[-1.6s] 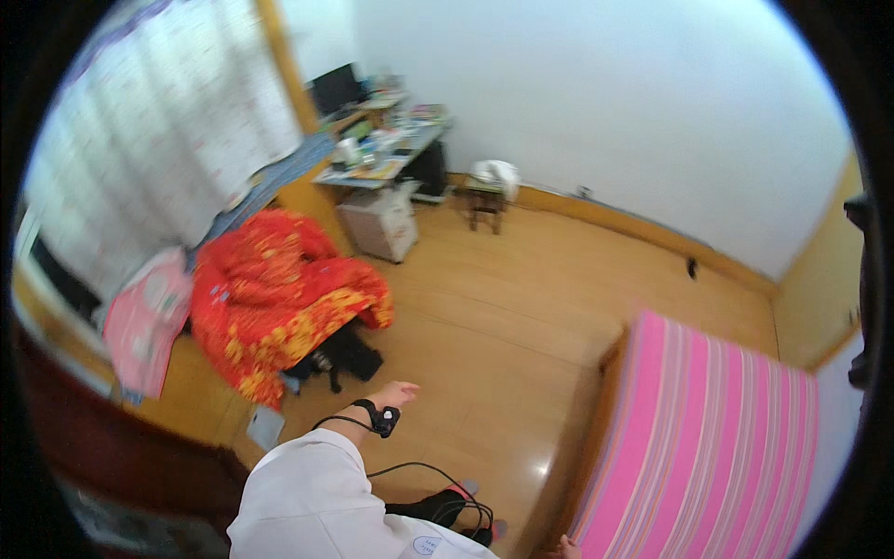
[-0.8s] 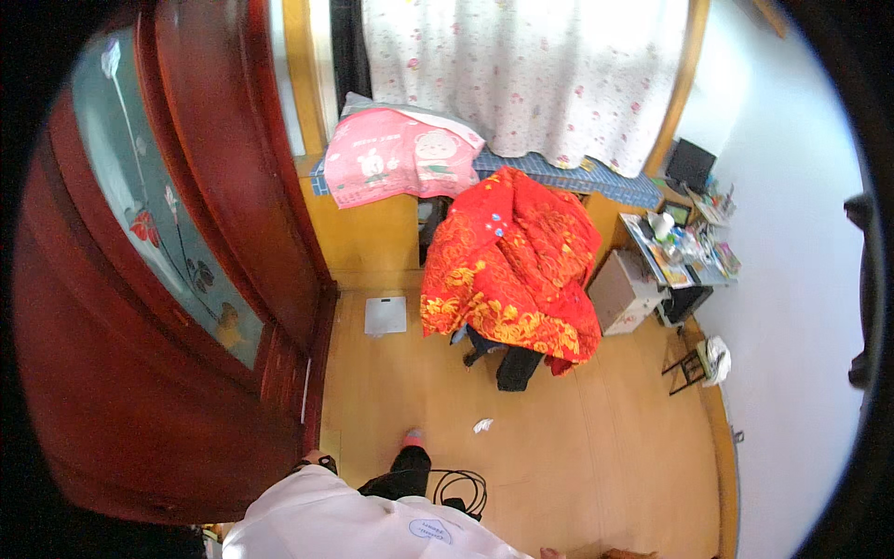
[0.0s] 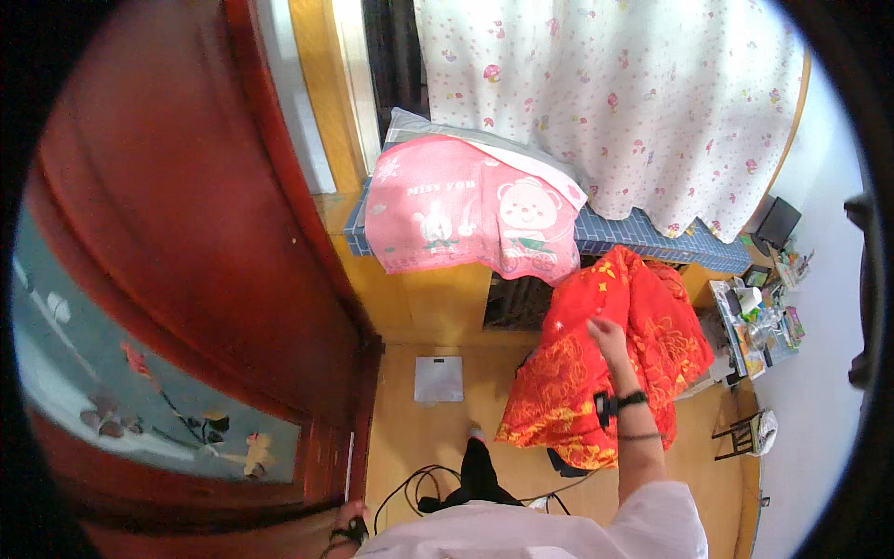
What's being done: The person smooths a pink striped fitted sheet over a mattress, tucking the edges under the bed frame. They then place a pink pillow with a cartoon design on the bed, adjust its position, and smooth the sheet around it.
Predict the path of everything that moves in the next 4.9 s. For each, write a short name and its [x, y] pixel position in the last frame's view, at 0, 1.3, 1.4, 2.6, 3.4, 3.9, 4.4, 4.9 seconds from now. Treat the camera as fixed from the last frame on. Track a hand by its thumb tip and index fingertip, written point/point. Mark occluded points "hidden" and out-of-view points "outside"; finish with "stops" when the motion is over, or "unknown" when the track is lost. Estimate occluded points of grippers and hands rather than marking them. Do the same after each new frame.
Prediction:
pink cartoon pillow towel: [472, 210] [586, 422] [591, 437] [540, 554] outside [571, 556] [562, 549] [544, 519]
gray and blue plaid pillow: [461, 136] [637, 294] [655, 318] [612, 416] outside [638, 547] [614, 545] [614, 545]
left hand: [371, 500]/[372, 503] [422, 367]/[444, 375] [439, 374]/[455, 383] [599, 434]/[589, 440] [691, 486]/[685, 485] [642, 472]/[637, 469] [623, 491]/[646, 490] [645, 459]/[642, 456]
right hand: [589, 322]/[591, 319] [762, 461]/[736, 417] [760, 506]/[741, 459] outside outside outside outside outside

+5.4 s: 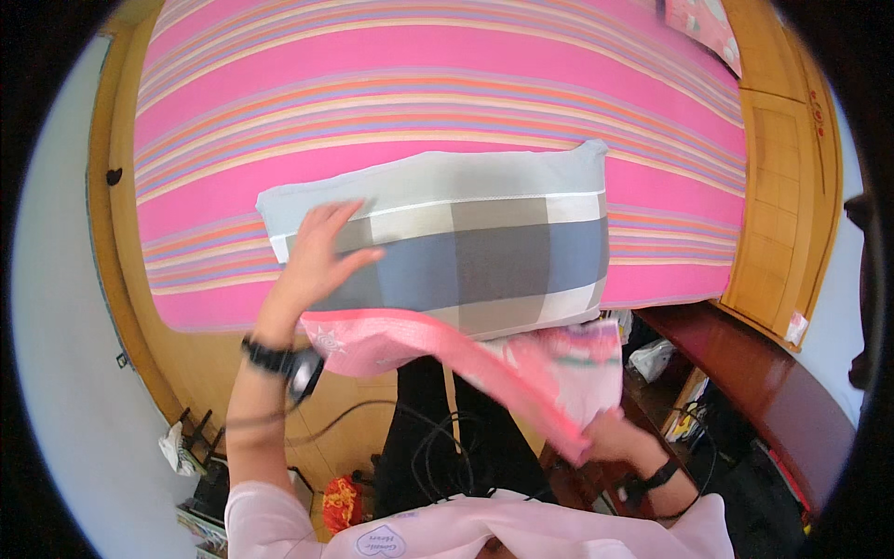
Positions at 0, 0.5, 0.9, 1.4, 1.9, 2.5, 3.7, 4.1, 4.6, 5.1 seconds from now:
pink cartoon pillow towel: [468, 361] [484, 401] [486, 404] [522, 403] [547, 416] [444, 344] [419, 197] [417, 197] [420, 195] [423, 181]
gray and blue plaid pillow: [447, 249] [478, 264] [399, 151] [431, 191] [429, 197] [429, 197] hidden hidden hidden hidden
left hand: [377, 258]/[360, 202] [453, 282]/[448, 230] [283, 262]/[255, 225] [400, 255]/[401, 250] [533, 471]/[573, 432] [179, 311]/[185, 304] [238, 247]/[236, 259] [235, 200]/[211, 192] [396, 237]/[420, 198] [344, 135]/[327, 97]
right hand: [582, 462]/[590, 446] [565, 499]/[565, 489] [558, 523]/[558, 508] [584, 512]/[587, 499] [622, 512]/[603, 497] [672, 385]/[674, 377] [581, 279]/[582, 293] [584, 225]/[588, 231] [443, 243]/[433, 198] [530, 197]/[562, 165]

